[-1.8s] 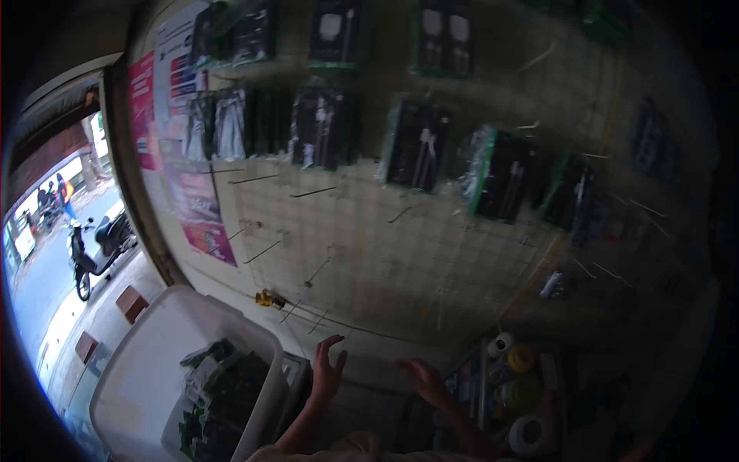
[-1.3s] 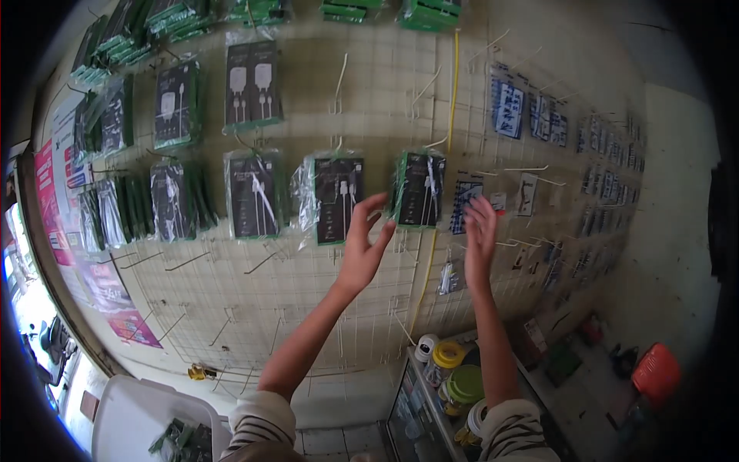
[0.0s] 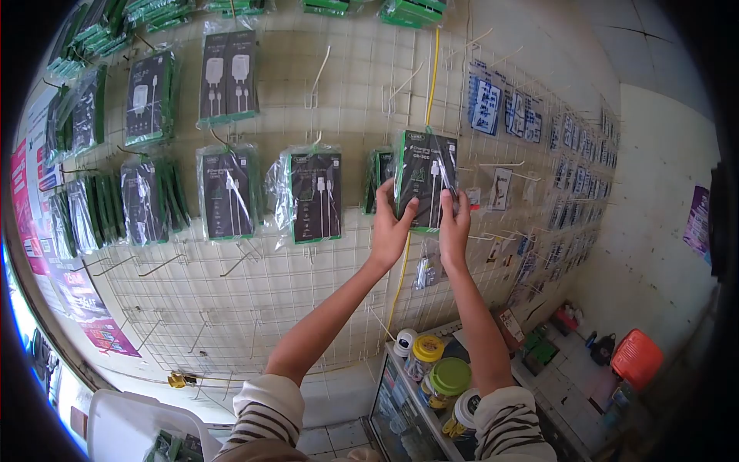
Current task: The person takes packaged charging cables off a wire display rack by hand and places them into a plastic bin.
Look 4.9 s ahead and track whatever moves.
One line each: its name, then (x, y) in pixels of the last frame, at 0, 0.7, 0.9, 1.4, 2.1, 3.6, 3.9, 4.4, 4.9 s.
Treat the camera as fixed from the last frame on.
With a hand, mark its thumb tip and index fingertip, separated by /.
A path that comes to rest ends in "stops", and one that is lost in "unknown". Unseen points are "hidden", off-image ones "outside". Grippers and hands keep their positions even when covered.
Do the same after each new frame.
black and green cable box: (427, 180) (271, 342) (209, 398) outside (174, 456) hidden hidden hidden hidden
black and green cable box: (380, 181) (380, 181) (380, 181) (380, 181) (380, 181) (404, 180) (418, 180) (431, 186) (298, 329)
left hand: (416, 200)/(399, 181) (272, 364)/(256, 352) (223, 415)/(194, 409) outside (210, 433)/(195, 422) (397, 211)/(386, 195) (412, 217)/(400, 198) (422, 238)/(407, 213) (288, 344)/(242, 308)
right hand: (447, 194)/(447, 191) (304, 346)/(310, 337) (234, 390)/(236, 379) outside/(175, 456) (228, 425)/(215, 414) (426, 191)/(421, 199) (441, 196)/(434, 200) (455, 212)/(448, 209) (333, 347)/(332, 330)

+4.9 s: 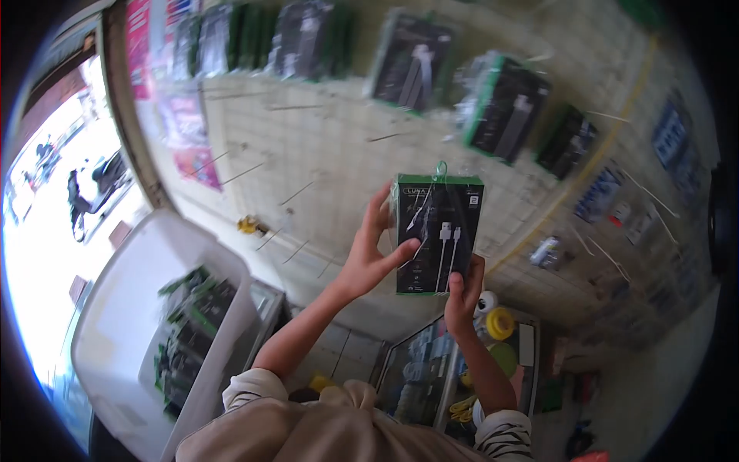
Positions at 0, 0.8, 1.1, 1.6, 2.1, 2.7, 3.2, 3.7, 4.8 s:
black and green cable box: (438, 234) (179, 322) (188, 326) stops
black and green cable box: (567, 142) (567, 142) (567, 142) (567, 142) (567, 142) (573, 147) (586, 149) (611, 161) (307, 265)
left hand: (420, 246)/(387, 180) (182, 337)/(163, 334) (196, 343)/(175, 335) (291, 267)/(291, 252) (553, 194)/(558, 177) (560, 178)/(545, 142) (581, 173)/(569, 152) (600, 195)/(588, 157) (303, 266)/(253, 224)
right hand: (454, 273)/(459, 255) (191, 324)/(187, 303) (205, 328)/(197, 311) (330, 283)/(324, 274) (594, 201)/(592, 189) (570, 171)/(582, 169) (604, 161)/(603, 165) (629, 175)/(617, 177) (332, 270)/(345, 250)

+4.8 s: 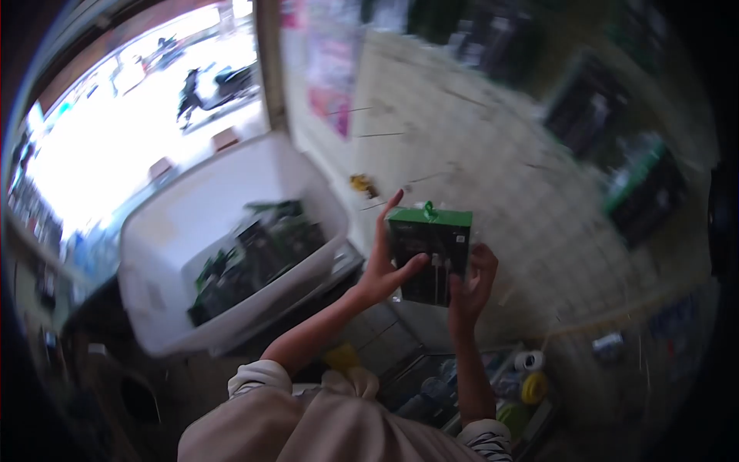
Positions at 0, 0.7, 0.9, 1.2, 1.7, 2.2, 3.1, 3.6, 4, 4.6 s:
black and green cable box: (430, 256) (229, 273) (241, 282) (240, 273) hidden hidden hidden hidden hidden hidden
black and green cable box: (644, 194) (644, 194) (644, 194) (644, 194) (644, 194) (647, 196) (671, 213) (538, 210) (319, 233) (293, 241)
left hand: (428, 256)/(395, 193) (233, 281)/(198, 263) (247, 296)/(216, 276) (245, 273)/(227, 254) (498, 267)/(513, 255) (631, 208)/(632, 167) (662, 229)/(665, 165) (523, 207)/(506, 154) (311, 230)/(268, 193) (277, 248)/(269, 219)
right hand: (449, 271)/(467, 257) (238, 272)/(241, 253) (249, 283)/(250, 266) (250, 264)/(247, 252) (532, 282)/(531, 270) (643, 237)/(662, 228) (686, 263)/(693, 243) (561, 228)/(584, 216) (329, 229)/(348, 207) (301, 239)/(305, 217)

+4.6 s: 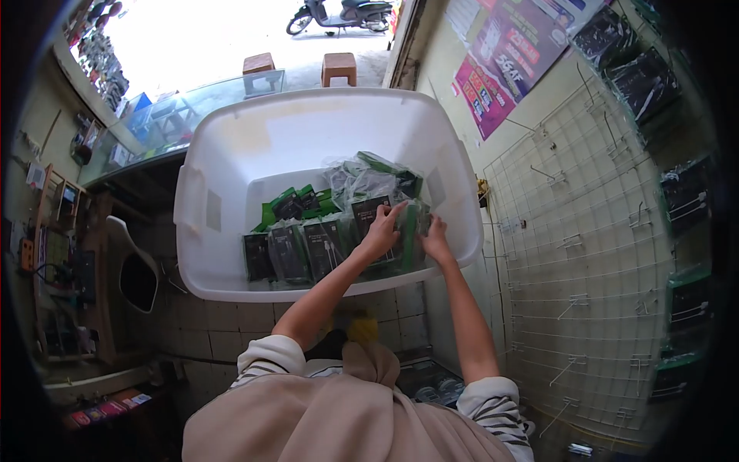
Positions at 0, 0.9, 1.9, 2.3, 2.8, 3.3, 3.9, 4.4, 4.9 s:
black and green cable box: (677, 379) (677, 379) hidden hidden (610, 354) (425, 214) (416, 227) hidden hidden
left hand: (395, 234)/(402, 200) (643, 360)/(657, 351) unknown
right hand: (417, 231)/(433, 211) (639, 392)/(647, 382) unknown

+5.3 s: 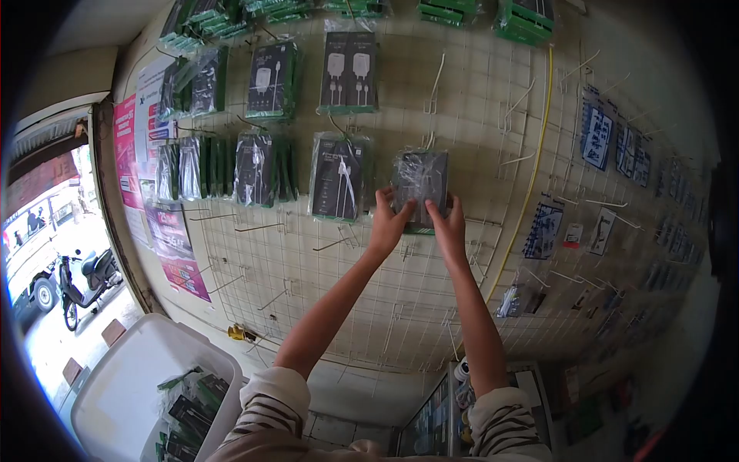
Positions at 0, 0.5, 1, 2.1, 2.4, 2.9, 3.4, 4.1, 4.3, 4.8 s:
plastic-wrapped dark cable box: (420, 191) (424, 188) (253, 313) (208, 387) stops
black and green cable box: hidden hidden (417, 191) (417, 191) (417, 191) (417, 191) (422, 191) (420, 187) (347, 243) (208, 361)
left hand: (412, 203)/(389, 188) (413, 202)/(387, 175) (254, 330)/(222, 309) (205, 376)/(180, 360) (265, 314)/(255, 290) (400, 209)/(380, 183) (411, 191)/(391, 182) (406, 190)/(371, 163) (335, 241)/(271, 189) (212, 379)/(178, 363)
right hand: (429, 201)/(444, 192) (436, 203)/(452, 188) (265, 320)/(276, 297) (211, 379)/(204, 362) (276, 317)/(270, 303) (429, 212)/(450, 197) (431, 191)/(435, 197) (429, 194)/(440, 189) (366, 256)/(386, 238) (212, 362)/(219, 347)

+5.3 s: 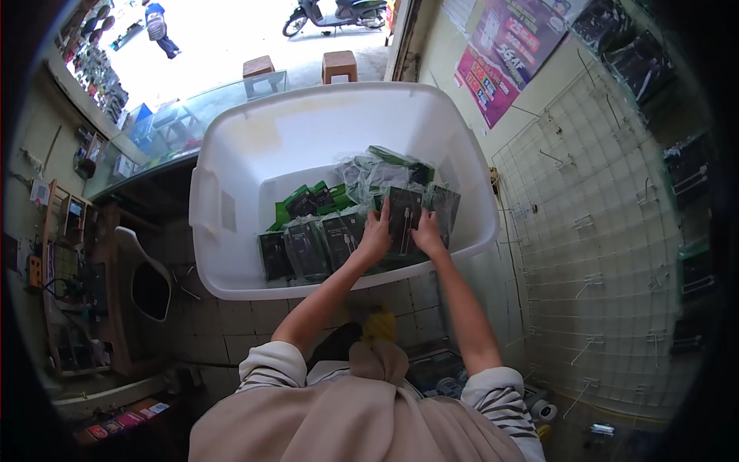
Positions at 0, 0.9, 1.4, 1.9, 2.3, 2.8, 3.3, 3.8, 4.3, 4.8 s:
black and green cable box: (689, 330) (689, 330) (692, 333) hidden hidden hidden (513, 243) (360, 232) (368, 234) hidden

